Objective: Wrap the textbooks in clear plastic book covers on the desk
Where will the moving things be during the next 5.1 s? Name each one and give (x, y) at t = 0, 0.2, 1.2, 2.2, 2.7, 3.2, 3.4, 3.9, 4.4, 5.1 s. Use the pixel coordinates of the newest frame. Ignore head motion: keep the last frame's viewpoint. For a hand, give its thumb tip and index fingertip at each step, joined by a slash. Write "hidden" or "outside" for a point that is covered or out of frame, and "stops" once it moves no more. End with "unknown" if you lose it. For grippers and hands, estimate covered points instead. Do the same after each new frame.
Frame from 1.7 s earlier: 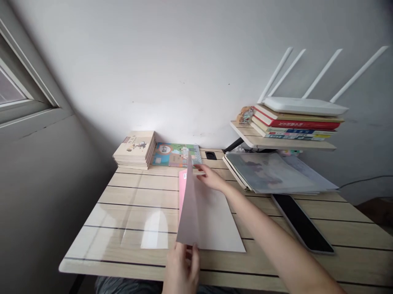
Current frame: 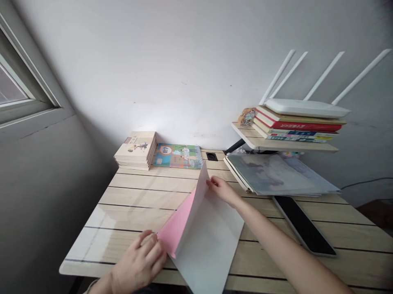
pink textbook: (200, 227) (199, 232) (198, 228) (199, 242) (198, 241) (197, 239) (197, 239) (198, 238) (197, 236) (197, 234)
clear plastic book cover: (157, 208) (168, 204) (180, 182) (183, 199) (186, 194) (186, 192) stops
left hand: (160, 255)/(167, 253) (147, 231)/(154, 231) (160, 173)/(161, 176) (162, 211)/(153, 201) (166, 191)/(166, 186) (160, 179)/(160, 175) (159, 180)/(161, 177) (194, 200)/(190, 198) (193, 195)/(188, 188) (191, 192)/(189, 189)
right hand: (206, 181)/(212, 187) (222, 197)/(223, 204) (221, 177)/(217, 185) (222, 204)/(221, 203) (220, 204)/(216, 201) (215, 196)/(211, 195) (213, 195)/(209, 193) (211, 191)/(207, 190) stops

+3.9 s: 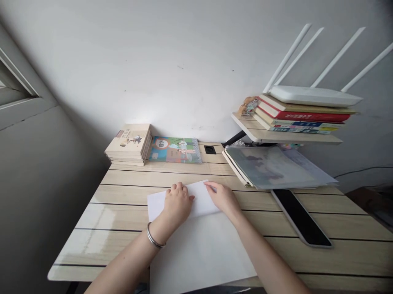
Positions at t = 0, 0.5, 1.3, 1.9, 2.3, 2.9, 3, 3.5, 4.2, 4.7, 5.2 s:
pink textbook: (195, 234) (194, 231) (194, 230) (194, 230) (195, 228) (195, 224) stops
clear plastic book cover: (184, 187) (184, 187) (184, 187) (184, 187) (184, 187) (183, 173) (183, 173) (184, 167) (188, 166) stops
left hand: (191, 196)/(186, 194) (190, 190)/(184, 183) (187, 188)/(185, 184) (186, 189)/(183, 183) (186, 187)/(180, 176) (185, 185)/(180, 170) (185, 185)/(180, 170) (163, 183)/(162, 177) (153, 183)/(149, 187) (157, 184)/(155, 189) (157, 183)/(148, 186)
right hand: (208, 186)/(204, 185) (208, 186)/(203, 183) (208, 186)/(203, 183) (208, 186)/(204, 183) (209, 186)/(204, 182) (209, 178)/(212, 173) (209, 178)/(209, 176) (215, 177)/(214, 181) (218, 179)/(218, 183) (221, 179)/(221, 183) (222, 180)/(222, 185)

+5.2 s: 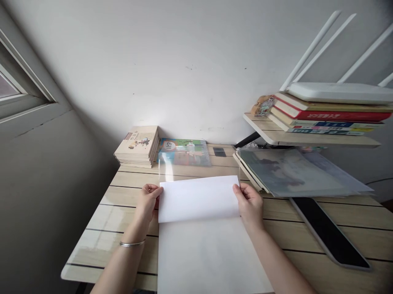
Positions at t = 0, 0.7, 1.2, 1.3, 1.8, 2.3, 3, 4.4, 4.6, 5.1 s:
pink textbook: (206, 230) (205, 231) (204, 230) (203, 228) (204, 228) (202, 227) (202, 225) stops
clear plastic book cover: (199, 170) (198, 171) (197, 169) (197, 169) (198, 169) (198, 170) (198, 170) (198, 177) stops
left hand: (165, 186)/(156, 188) (165, 183)/(161, 190) (166, 184)/(162, 191) (165, 184)/(161, 192) (167, 184)/(162, 192) (164, 182)/(159, 191) (165, 183)/(164, 192) (159, 183)/(161, 191) stops
right hand: (234, 186)/(234, 190) (234, 186)/(234, 189) (234, 185)/(233, 188) (234, 184)/(233, 188) (235, 184)/(233, 189) (235, 184)/(233, 188) (235, 184)/(234, 188) (237, 189)/(235, 192) (236, 189)/(235, 192) (234, 188)/(239, 197)

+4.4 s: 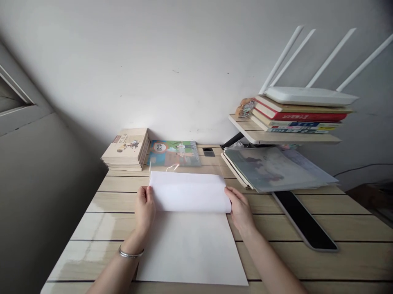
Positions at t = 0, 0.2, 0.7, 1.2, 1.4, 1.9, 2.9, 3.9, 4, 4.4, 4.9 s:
right hand: (224, 188)/(223, 191) (223, 187)/(223, 191) (222, 187)/(226, 195) (222, 188)/(221, 191) (221, 187)/(222, 193) (222, 188)/(223, 195) (221, 189)/(228, 201) (222, 189)/(221, 193) (223, 189)/(222, 193) (223, 189)/(226, 197) (222, 194)/(221, 196)

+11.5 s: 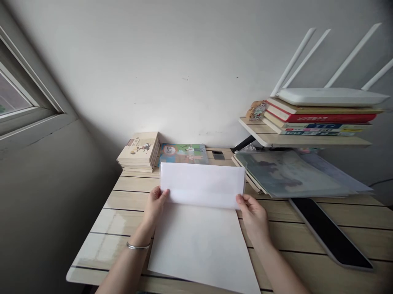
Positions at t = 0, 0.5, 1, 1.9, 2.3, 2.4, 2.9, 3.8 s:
pink textbook: (201, 218) (201, 218) (200, 214) (198, 205) (199, 208) stops
clear plastic book cover: (202, 183) (201, 183) (199, 177) (195, 175) (194, 179) (193, 178) (194, 177) (194, 180)
left hand: (169, 189)/(168, 192) (174, 195)/(172, 191) (169, 187)/(167, 182) (169, 185)/(165, 181) (171, 186)/(172, 177) (184, 195)/(186, 185) (195, 207)/(192, 187) (217, 275)/(216, 240)
right hand: (237, 195)/(235, 199) (238, 195)/(236, 198) (232, 188)/(235, 193) (221, 186)/(226, 184) (221, 184)/(223, 179) (221, 183)/(220, 179) (196, 213)/(193, 192) (186, 171)/(185, 158)

